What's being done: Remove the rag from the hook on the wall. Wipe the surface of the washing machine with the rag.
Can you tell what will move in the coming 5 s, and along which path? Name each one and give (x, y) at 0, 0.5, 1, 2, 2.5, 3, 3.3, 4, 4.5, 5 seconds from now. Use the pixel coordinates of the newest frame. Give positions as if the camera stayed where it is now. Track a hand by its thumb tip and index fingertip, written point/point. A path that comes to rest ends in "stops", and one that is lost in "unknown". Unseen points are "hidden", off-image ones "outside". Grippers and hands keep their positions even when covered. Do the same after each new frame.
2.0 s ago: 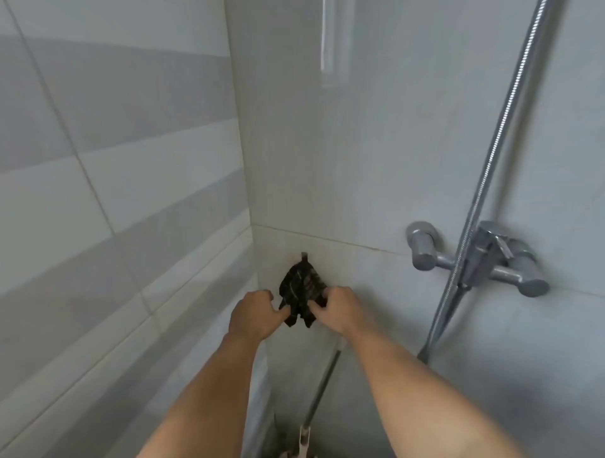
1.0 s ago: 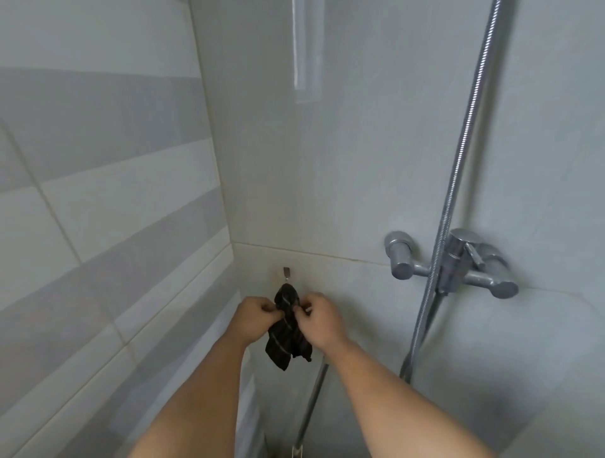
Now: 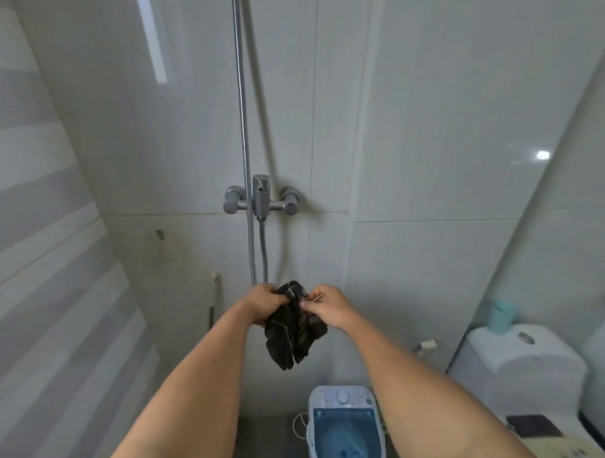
dark plaid rag: (293, 325) (346, 335) (344, 333) (318, 393) (315, 392) (314, 404) (316, 395) (309, 408) (320, 388) (321, 401)
left hand: (286, 300)/(284, 302) (344, 303)/(343, 316) (333, 306)/(338, 318) outside/(310, 420) stops
right hand: (298, 307)/(307, 304) (357, 318)/(347, 315) (339, 330)/(343, 308) (316, 398)/(318, 382) (313, 398)/(314, 383) (312, 413)/(313, 395) (317, 402)/(317, 386) (312, 414)/(308, 402) (322, 397)/(323, 380) (318, 412)/(323, 393)

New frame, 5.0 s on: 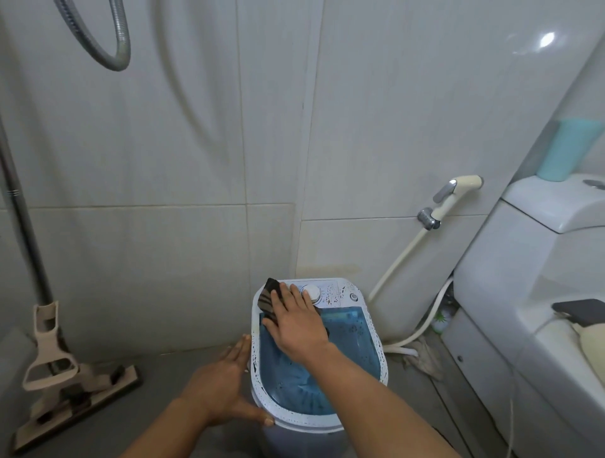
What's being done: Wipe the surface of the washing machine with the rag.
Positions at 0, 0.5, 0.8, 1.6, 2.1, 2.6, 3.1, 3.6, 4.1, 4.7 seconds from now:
dark plaid rag: (271, 297) (273, 297) (308, 310) (329, 280) (330, 283) (350, 291) (362, 304) (374, 337) (377, 355) (350, 400)
left hand: (278, 419)/(253, 325) (280, 420)/(256, 322) (279, 423)/(256, 322) (280, 421)/(256, 319) (283, 418)/(259, 316) (281, 420)/(256, 324) (284, 415)/(257, 325) (281, 417)/(260, 330) (282, 435)/(277, 341) (275, 429)/(259, 335)
right hand: (266, 314)/(276, 287) (282, 312)/(276, 288) (316, 323)/(310, 302) (326, 285)/(331, 270) (328, 292)/(326, 279) (352, 289)/(347, 280) (365, 305)/(358, 294) (377, 338)/(374, 322) (384, 355)/(380, 340) (345, 421)/(356, 391)

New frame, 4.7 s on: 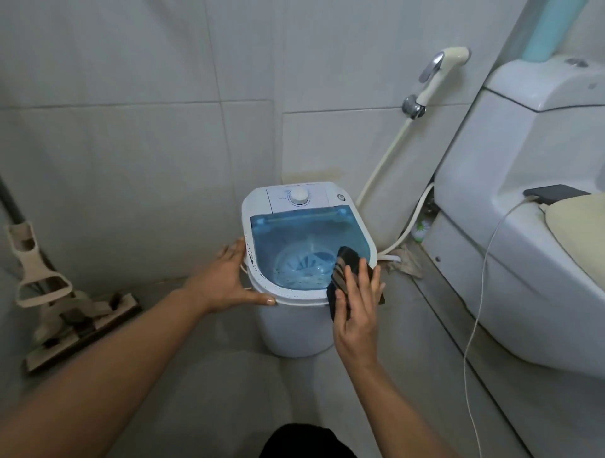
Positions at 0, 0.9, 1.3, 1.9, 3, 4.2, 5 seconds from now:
dark plaid rag: (344, 275) (255, 271) (250, 245) (244, 203) (293, 218) (269, 193) (274, 223)
left hand: (277, 302)/(251, 235) (250, 288)/(242, 238) (254, 283)/(250, 247) (259, 282)/(239, 231) (256, 287)/(242, 234) stops
right hand: (341, 292)/(349, 266) (250, 282)/(250, 266) (243, 252)/(241, 235) (241, 213)/(240, 200) (310, 222)/(305, 216) (278, 191)/(275, 183) (276, 227)/(272, 219)

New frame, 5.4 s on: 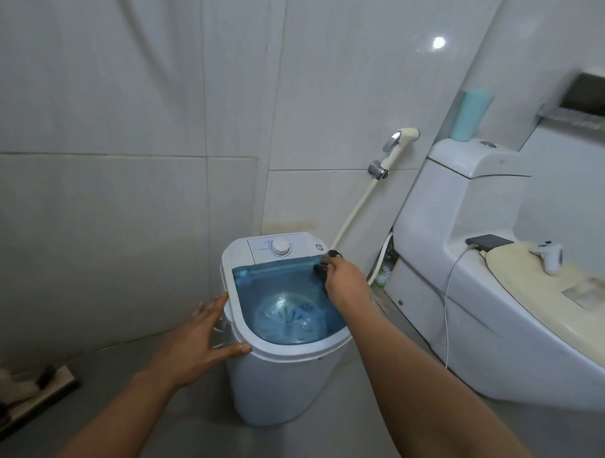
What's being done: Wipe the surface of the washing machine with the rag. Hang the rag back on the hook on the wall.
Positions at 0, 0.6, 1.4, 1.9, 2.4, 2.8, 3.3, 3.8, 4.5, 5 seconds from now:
dark plaid rag: (325, 266) (271, 295) (339, 307) (314, 322) (312, 325) (351, 308) (276, 329) (242, 266) outside hidden
left hand: (248, 346)/(229, 288) (249, 346)/(228, 288) (263, 357)/(242, 286) (267, 361)/(236, 284) (266, 363)/(236, 285) (268, 361)/(235, 285) (257, 358)/(234, 285) (206, 312)/(194, 269) outside unknown
right hand: (332, 264)/(328, 264) (268, 295)/(265, 279) (345, 310)/(338, 300) (304, 327)/(300, 310) (317, 333)/(311, 314) (359, 304)/(355, 290) (261, 337)/(253, 320) (234, 260)/(225, 255) outside unknown

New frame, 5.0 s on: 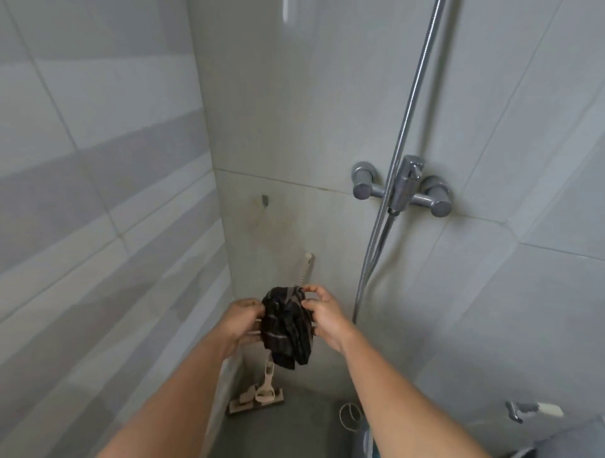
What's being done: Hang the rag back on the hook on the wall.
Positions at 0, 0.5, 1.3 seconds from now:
dark plaid rag: (286, 325) (258, 236) (262, 226)
left hand: (263, 314)/(268, 316) (251, 215)/(250, 218) (254, 233)/(254, 211)
right hand: (305, 307)/(297, 298) (278, 213)/(273, 217) (274, 233)/(271, 207)

